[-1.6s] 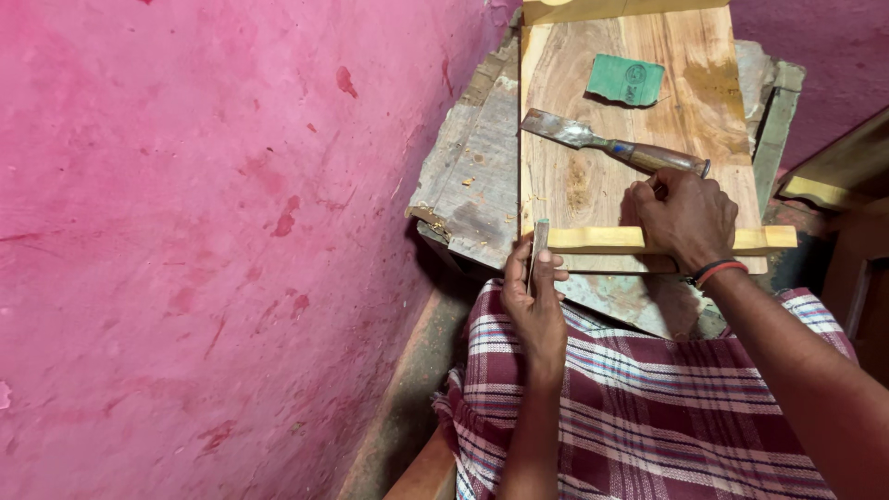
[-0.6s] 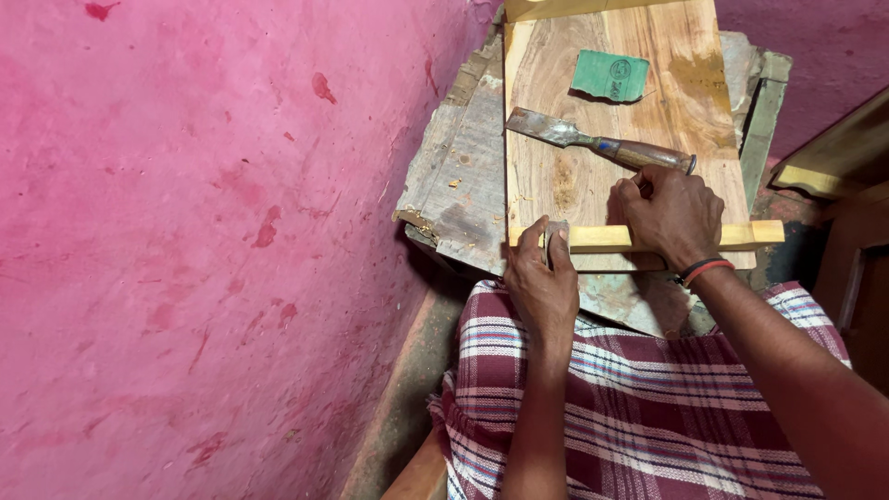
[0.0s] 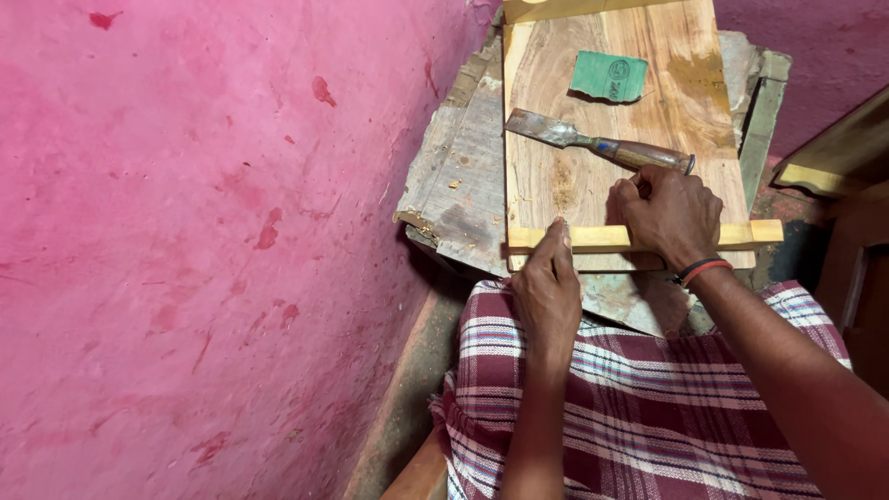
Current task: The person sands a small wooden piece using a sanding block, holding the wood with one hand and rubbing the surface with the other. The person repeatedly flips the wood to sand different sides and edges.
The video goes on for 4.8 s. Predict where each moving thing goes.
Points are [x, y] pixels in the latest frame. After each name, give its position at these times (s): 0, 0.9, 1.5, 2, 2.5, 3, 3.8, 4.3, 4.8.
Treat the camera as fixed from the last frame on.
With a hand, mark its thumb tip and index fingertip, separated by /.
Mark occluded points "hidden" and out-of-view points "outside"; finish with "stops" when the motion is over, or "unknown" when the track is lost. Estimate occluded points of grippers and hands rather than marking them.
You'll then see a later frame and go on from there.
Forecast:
left hand: [564, 237]/[558, 221] [570, 274]/[555, 216] [562, 283]/[546, 217] stops

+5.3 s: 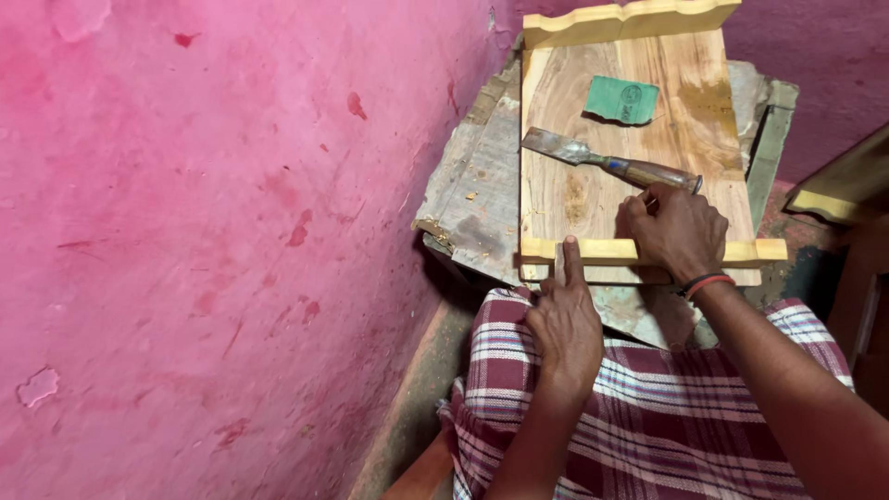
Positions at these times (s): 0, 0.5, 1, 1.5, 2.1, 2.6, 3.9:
small sandpaper-covered sanding block: [561, 262] [563, 242] [561, 264] [558, 252] [559, 262] [562, 247] [559, 247]

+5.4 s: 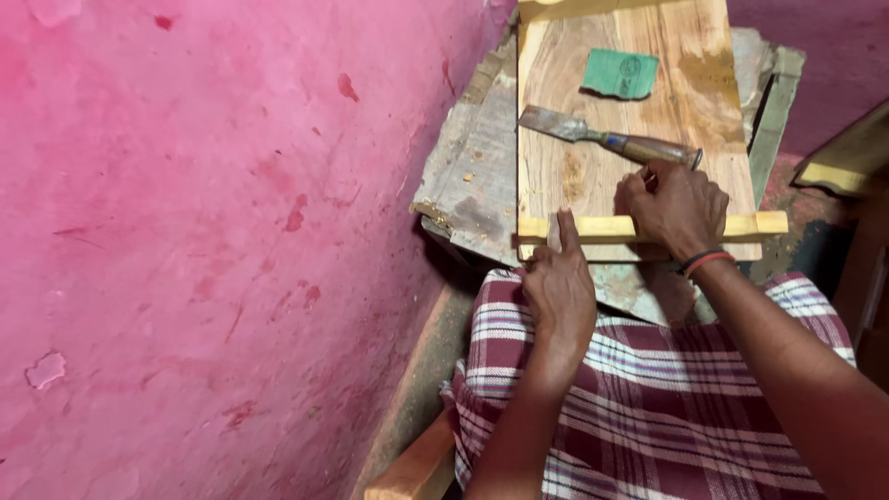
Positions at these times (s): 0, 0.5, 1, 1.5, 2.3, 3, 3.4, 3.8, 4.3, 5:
small sandpaper-covered sanding block: [556, 233] [559, 243] [553, 236] [558, 236] [568, 249] [564, 251] [563, 248] [558, 234] stops

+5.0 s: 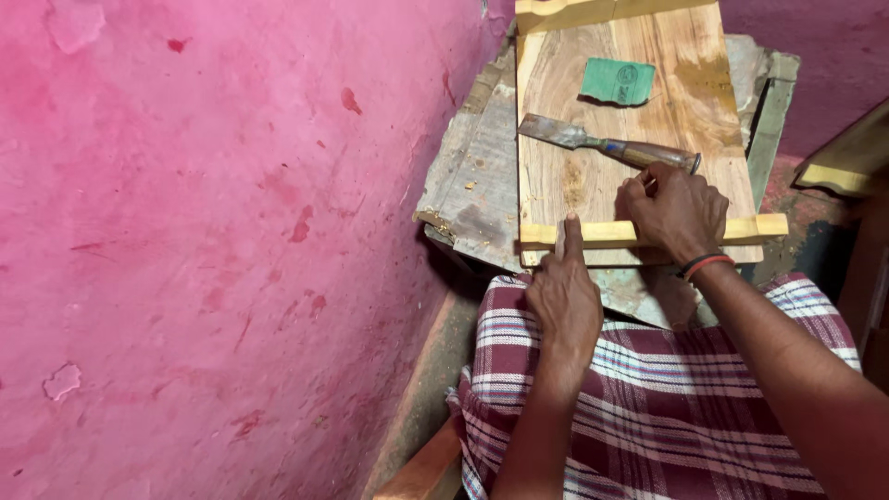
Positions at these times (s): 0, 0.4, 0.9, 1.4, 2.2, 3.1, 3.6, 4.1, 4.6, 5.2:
left hand: [572, 276]/[561, 226] [567, 269]/[556, 220] [573, 271]/[560, 215] [576, 269]/[565, 216] [572, 283]/[561, 222] [577, 284]/[563, 223] [574, 278]/[567, 222] [573, 267]/[558, 206] [565, 278]/[556, 227] [562, 277]/[549, 216]

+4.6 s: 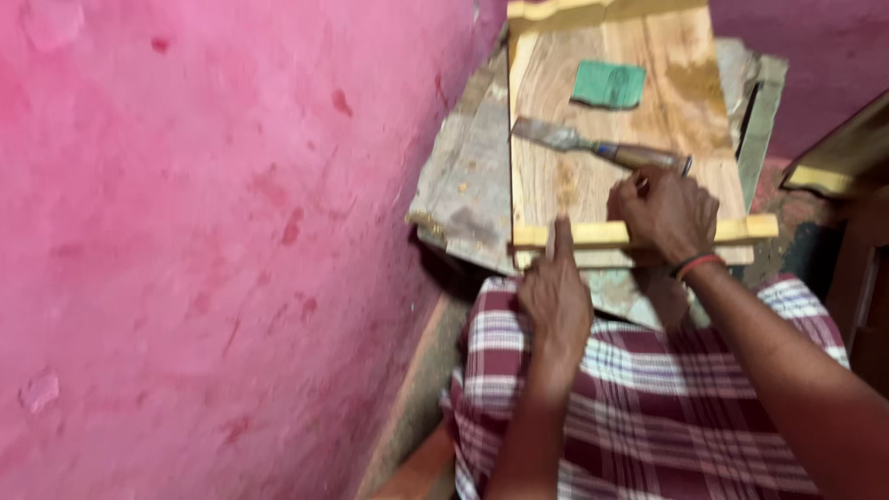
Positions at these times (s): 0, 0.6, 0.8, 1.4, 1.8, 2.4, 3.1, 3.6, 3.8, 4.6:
small sandpaper-covered sanding block: [553, 240] [555, 253] [557, 232] [556, 252] [551, 242] [551, 251] [555, 257] [556, 244] [560, 251] [565, 259]

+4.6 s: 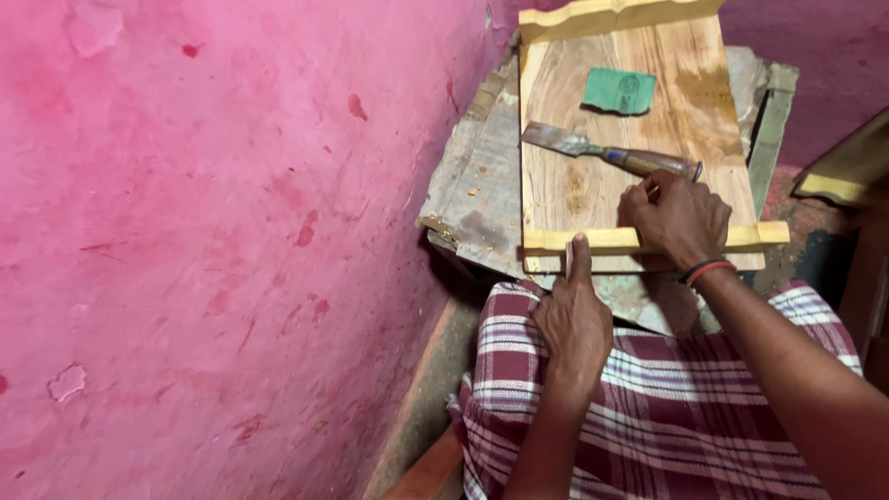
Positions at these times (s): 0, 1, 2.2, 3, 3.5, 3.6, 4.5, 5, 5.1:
small sandpaper-covered sanding block: [571, 260] [584, 248] [574, 235] [650, 204] [629, 217] [630, 220] [618, 228] [601, 222] [586, 224]
left hand: [583, 284]/[568, 225] [596, 276]/[580, 211] [589, 249]/[605, 242] [571, 231]/[551, 214] [578, 248]/[556, 216] [577, 250]/[553, 218] [583, 251]/[559, 218] stops
right hand: [633, 186]/[650, 188] [635, 183]/[647, 184] [636, 178]/[648, 186] [662, 208]/[657, 192] [632, 213]/[628, 207] [636, 214]/[631, 209] [616, 215]/[617, 216] [609, 221]/[611, 215] [599, 218]/[599, 215]

